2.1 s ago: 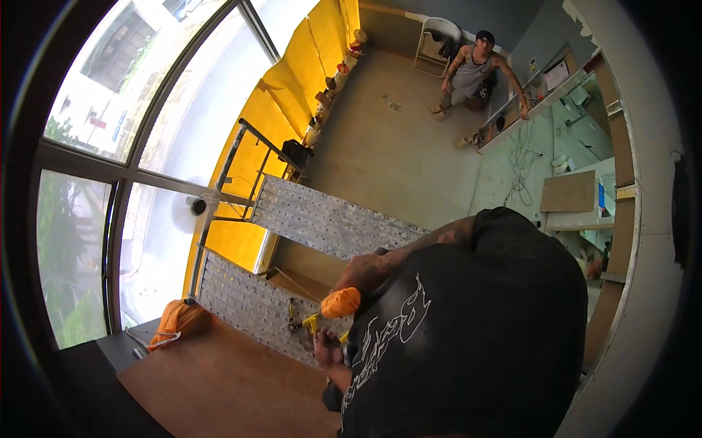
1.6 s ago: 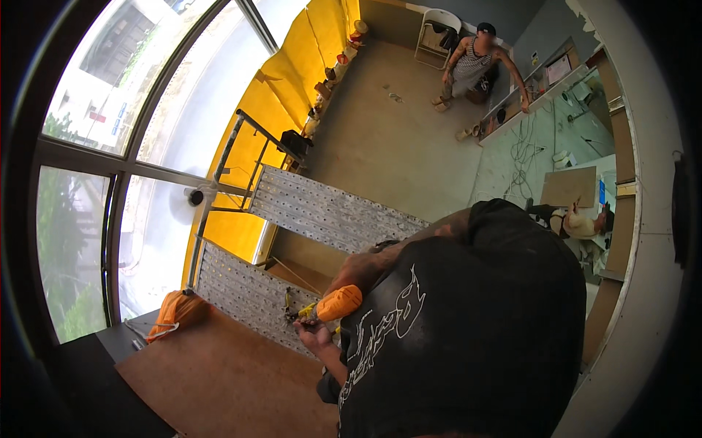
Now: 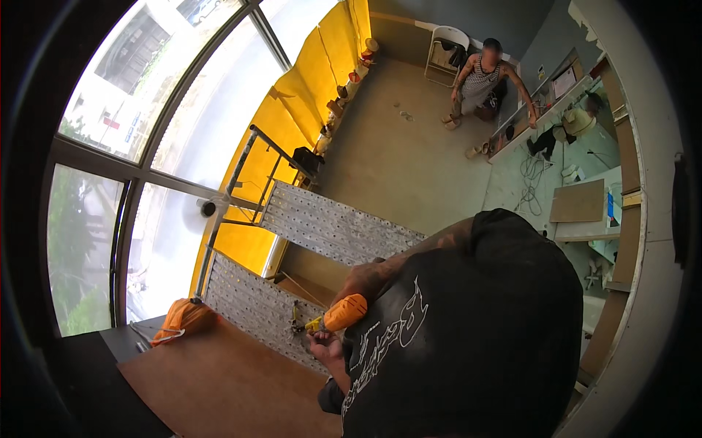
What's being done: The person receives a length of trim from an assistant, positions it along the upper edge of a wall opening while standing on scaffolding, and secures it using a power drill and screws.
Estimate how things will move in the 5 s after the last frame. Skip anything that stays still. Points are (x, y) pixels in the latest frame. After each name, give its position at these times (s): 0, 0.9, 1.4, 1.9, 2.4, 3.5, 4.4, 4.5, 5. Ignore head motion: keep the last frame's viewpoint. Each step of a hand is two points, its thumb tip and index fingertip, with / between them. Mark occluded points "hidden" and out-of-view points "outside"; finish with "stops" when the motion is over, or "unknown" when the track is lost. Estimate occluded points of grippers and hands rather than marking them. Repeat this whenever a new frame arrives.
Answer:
orange cordless drill: (343, 314) (325, 326) (335, 365) (366, 385) (357, 378) (377, 400) (353, 410) (351, 417) (243, 398)
left hand: (306, 333)/(310, 328) (280, 366)/(278, 360) (342, 419)/(340, 415) (418, 415)/(414, 414) (440, 413)/(437, 412) (465, 400)/(460, 401) (445, 416)/(439, 417) (440, 425)/(435, 424) (388, 437)/(378, 436)
right hand: (355, 315)/(333, 309) (342, 332)/(313, 325) (340, 363)/(323, 371) (368, 379)/(369, 398) (370, 375)/(371, 385) (390, 387)/(394, 391) (370, 395)/(370, 401) (371, 403)/(371, 409) (277, 415)/(264, 416)

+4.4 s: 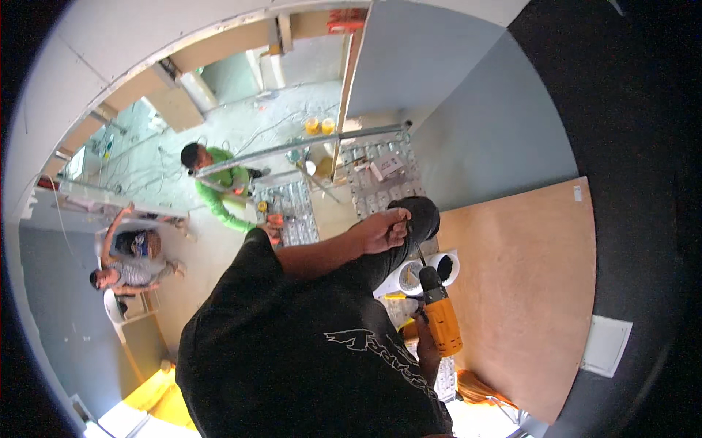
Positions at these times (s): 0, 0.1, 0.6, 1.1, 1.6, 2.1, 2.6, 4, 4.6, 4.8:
orange cordless drill: (441, 321) (447, 327) (462, 430) hidden hidden hidden hidden hidden hidden hidden
left hand: (403, 209)/(407, 216) (415, 211)/(417, 219) (461, 256)/(467, 255) (458, 237)/(459, 239) (458, 227)/(457, 229) (454, 214)/(455, 219) (462, 220)/(463, 224) (467, 254)/(465, 260) (470, 255)/(460, 262) (470, 256)/(454, 260)
right hand: (415, 319)/(425, 305) (420, 321)/(431, 307) (467, 401)/(480, 399) unknown

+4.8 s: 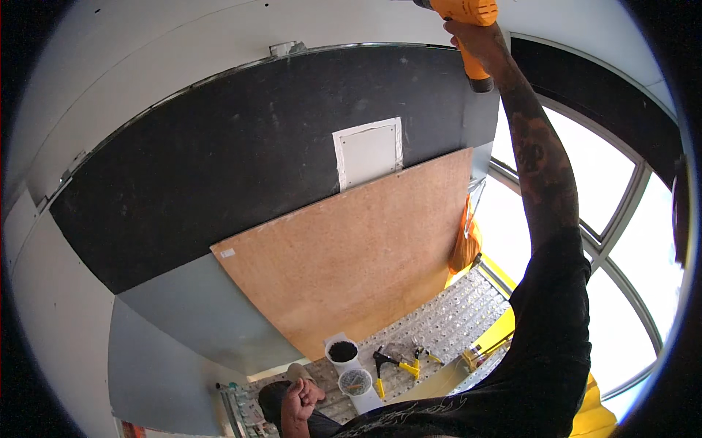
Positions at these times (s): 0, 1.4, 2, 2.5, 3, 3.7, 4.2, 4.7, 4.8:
orange cordless drill: (467, 19) (420, 404) (501, 360) (497, 362) (483, 353) (390, 395) (280, 437) outside outside
small black screw: hidden hidden hidden (321, 348) (293, 341) (230, 354) (123, 326) (86, 256) (58, 236)
left hand: (296, 377)/(303, 390) (264, 396)/(275, 396) (303, 407)/(311, 406) (343, 429)/(347, 424) outside outside outside outside (167, 433)/(169, 433)
right hand: (451, 25)/(453, 13) (411, 397)/(408, 393) (478, 373)/(480, 374) (468, 384)/(459, 375) (447, 373)/(444, 364) (360, 407)/(356, 396) (252, 437)/(249, 421) outside/(223, 424) (185, 429)/(174, 406)

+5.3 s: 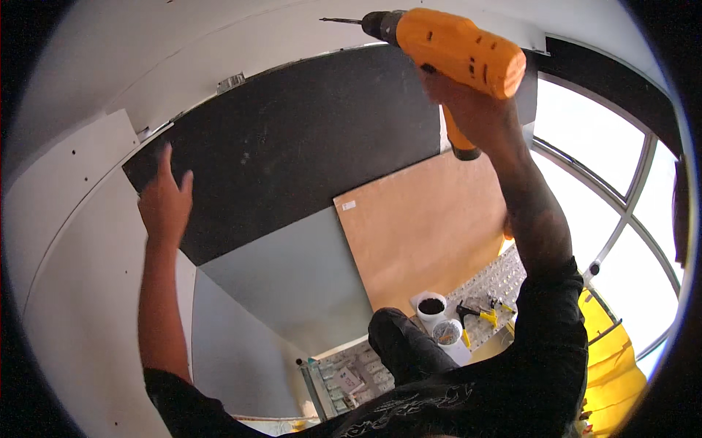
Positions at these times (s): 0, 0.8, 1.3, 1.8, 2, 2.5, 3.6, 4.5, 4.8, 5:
orange cordless drill: (450, 51) (421, 37) (410, 41) (405, 38) (409, 33) (415, 24) (442, 303) hidden hidden hidden
left hand: (187, 171)/(166, 143) (188, 96)/(173, 64) (184, 96)/(173, 62) (186, 97)/(174, 62) (186, 96)/(174, 62) (189, 95)/(175, 62) (320, 376)/(324, 375) (300, 378)/(305, 375) (297, 378)/(306, 376) (295, 370)/(305, 371)
right hand: (429, 77)/(431, 59) (383, 9)/(393, 0) (370, 14)/(378, 4) (362, 13)/(368, 0) (363, 9)/outside (364, 3)/outside (430, 301)/(421, 280) unknown

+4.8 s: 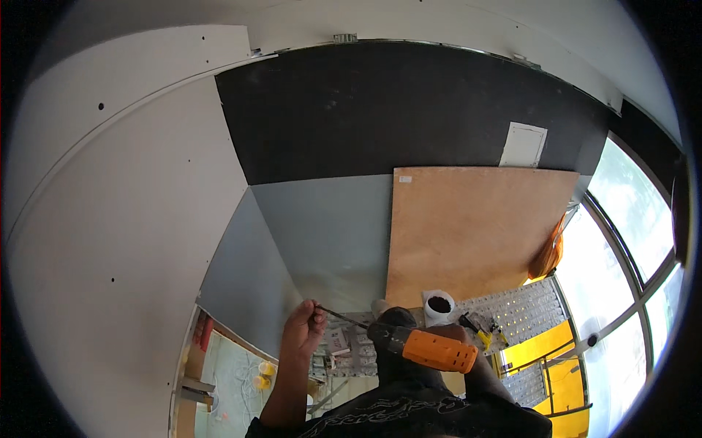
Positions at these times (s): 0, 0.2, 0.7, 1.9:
orange cordless drill: hidden hidden (427, 313) (410, 20)
left hand: (305, 300)/(312, 303) (307, 292)/(315, 297) (291, 250)/(304, 252) (314, 262)/(324, 277)

